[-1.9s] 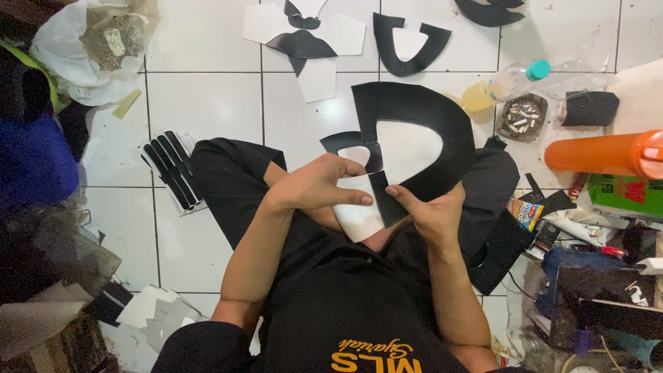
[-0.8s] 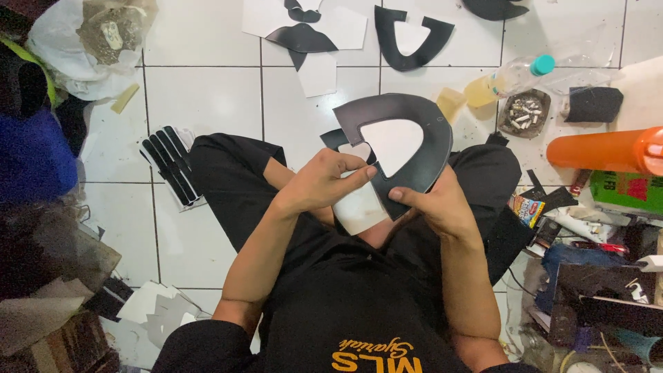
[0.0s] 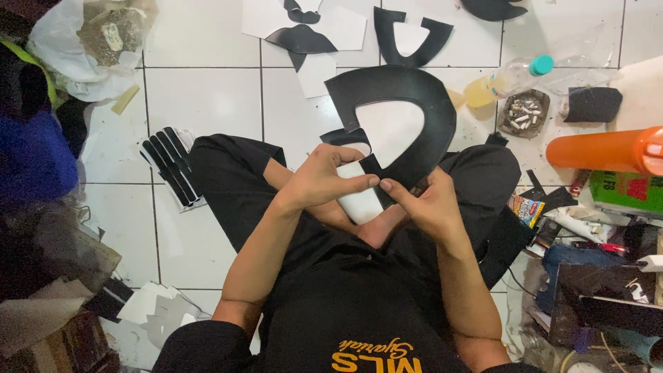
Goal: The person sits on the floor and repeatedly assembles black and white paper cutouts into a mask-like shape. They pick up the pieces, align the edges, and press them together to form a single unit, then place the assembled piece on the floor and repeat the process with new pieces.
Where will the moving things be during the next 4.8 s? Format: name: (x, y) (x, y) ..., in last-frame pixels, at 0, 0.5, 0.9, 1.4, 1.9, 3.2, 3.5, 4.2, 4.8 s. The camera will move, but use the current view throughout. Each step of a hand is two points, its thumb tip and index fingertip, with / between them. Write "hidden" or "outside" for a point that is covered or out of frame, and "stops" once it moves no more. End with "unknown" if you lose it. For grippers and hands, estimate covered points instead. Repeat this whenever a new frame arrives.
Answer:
black U-shaped cutout with white centre: (398, 124) (383, 124) (393, 131) (369, 221) (355, 240) (388, 185) (390, 197) (377, 216) (377, 218)
white winged cutout with black centre: (358, 197) (352, 183) (355, 186) (325, 219) (315, 206) (352, 144) (358, 118) (372, 138) (372, 143)
left hand: (370, 177)/(366, 171) (379, 168)/(374, 163) (370, 158)/(369, 166) (342, 149)/(345, 178) (319, 162)/(291, 129) (357, 154)/(368, 141) (346, 152)/(350, 115) (356, 173)/(373, 130) (361, 192)/(369, 135)
right hand: (397, 191)/(403, 173) (380, 178)/(384, 169) (382, 185)/(384, 171) (378, 210)/(367, 194) (366, 226)/(357, 219) (390, 153)/(388, 151) (404, 172)/(410, 165) (400, 194)/(407, 193) (397, 196)/(408, 191)

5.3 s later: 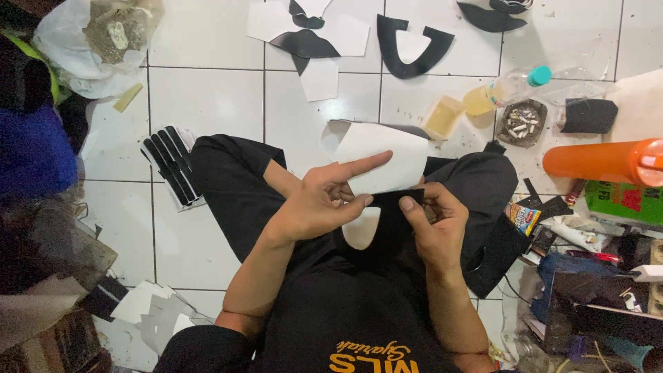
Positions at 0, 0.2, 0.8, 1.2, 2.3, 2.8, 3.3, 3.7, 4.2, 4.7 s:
black U-shaped cutout with white centre: (373, 225) (370, 225) (357, 224) (344, 219) (352, 208) (343, 191) (322, 208) (367, 120) stops
white winged cutout with black centre: (378, 153) (377, 152) (372, 151) (368, 150) (383, 150) (376, 140) (357, 205) (368, 170) (362, 202) (362, 193)
left hand: (367, 199)/(382, 155) (366, 196)/(381, 153) (358, 196)/(382, 154) (347, 194)/(369, 144) (361, 171)/(355, 176) (348, 148)/(356, 151) (366, 203)/(381, 181) (313, 117)/(360, 130) (351, 134)/(344, 138) (355, 157)/(347, 144)
right hand: (405, 200)/(407, 201) (404, 200)/(406, 206) (400, 195)/(405, 190) (390, 196)/(395, 184) (359, 184)/(377, 159) (365, 174)/(381, 157) (372, 209)/(372, 176) (347, 194)/(354, 192) (384, 167)/(381, 154) (371, 158)/(376, 148)

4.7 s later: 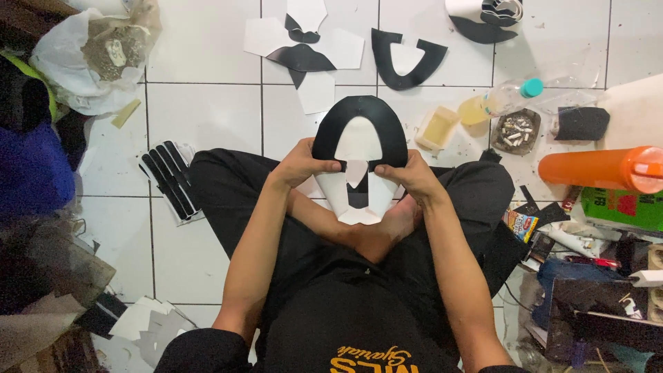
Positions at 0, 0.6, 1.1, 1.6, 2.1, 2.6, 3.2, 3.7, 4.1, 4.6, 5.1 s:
black U-shaped cutout with white centre: (359, 133) (361, 127) (361, 128) (357, 117) (360, 172) outside outside stops
white winged cutout with black centre: (358, 202) (360, 195) (358, 192) (356, 186) (345, 138) outside (474, 6) stops
black U-shaped cutout with white centre: (357, 195) (357, 195) (357, 195) (357, 195) (357, 195) (357, 195) (357, 195) (357, 195) (354, 161) (390, 138) (392, 162)
white winged cutout with black centre: (302, 50) (302, 50) (302, 50) (302, 50) (302, 50) (302, 50) (302, 50) (299, 46) (282, 67) (293, 103) (306, 137)
left hand: (350, 167)/(342, 154) (347, 153)/(342, 148) (353, 165)/(349, 152) (348, 146)/(342, 139) (320, 125)/(336, 124) (300, 159)/(308, 157) (291, 109)/(293, 109) (292, 57)/(277, 61) (271, 84)/(268, 82) (281, 112)/(281, 104) (296, 142)/(289, 131)
right hand: (367, 167)/(371, 158) (370, 154)/(373, 149) (371, 155)/(372, 150) (368, 140)/(376, 135) (373, 150)/(377, 143) outside (434, 40)/(442, 28) (374, 167)/(381, 156) (367, 165)/(372, 158) (400, 152)/(405, 137) (410, 153)/(408, 151)

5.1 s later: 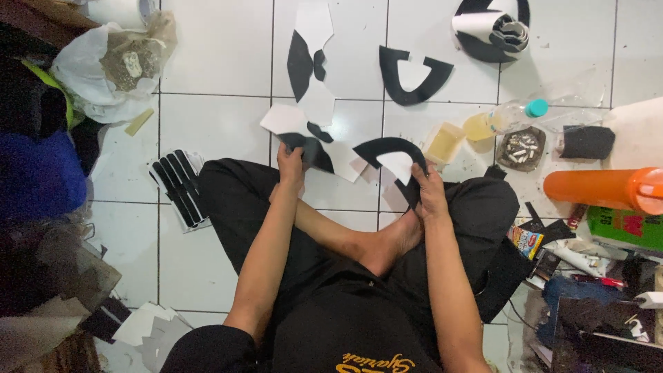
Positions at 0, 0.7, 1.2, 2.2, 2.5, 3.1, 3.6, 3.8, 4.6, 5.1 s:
black U-shaped cutout with white centre: (397, 168) (436, 155) (454, 175) (457, 203) (445, 203) (425, 201) (416, 204) (413, 205) (418, 204) (429, 201)
white winged cutout with black centre: (313, 143) (317, 135) (350, 172) (364, 200) (361, 221) (358, 236) (357, 240) (357, 241) (363, 240) (362, 233)
left hand: (303, 148)/(296, 137) (329, 149)/(317, 140) (366, 174)/(374, 166) (361, 192)/(361, 181) (364, 204)/(373, 197) (369, 217)/(381, 209) (370, 220)/(381, 212) (370, 221)/(380, 213) (371, 224)/(381, 219) (372, 219)/(377, 210)
right hand: (414, 162)/(413, 159) (422, 179)/(418, 178) (389, 175)/(401, 154) (416, 199)/(426, 180) (405, 208)/(420, 188) (404, 222)/(426, 195) (399, 223)/(421, 195) (399, 221)/(420, 193) (401, 225)/(421, 196) (413, 222)/(433, 194)

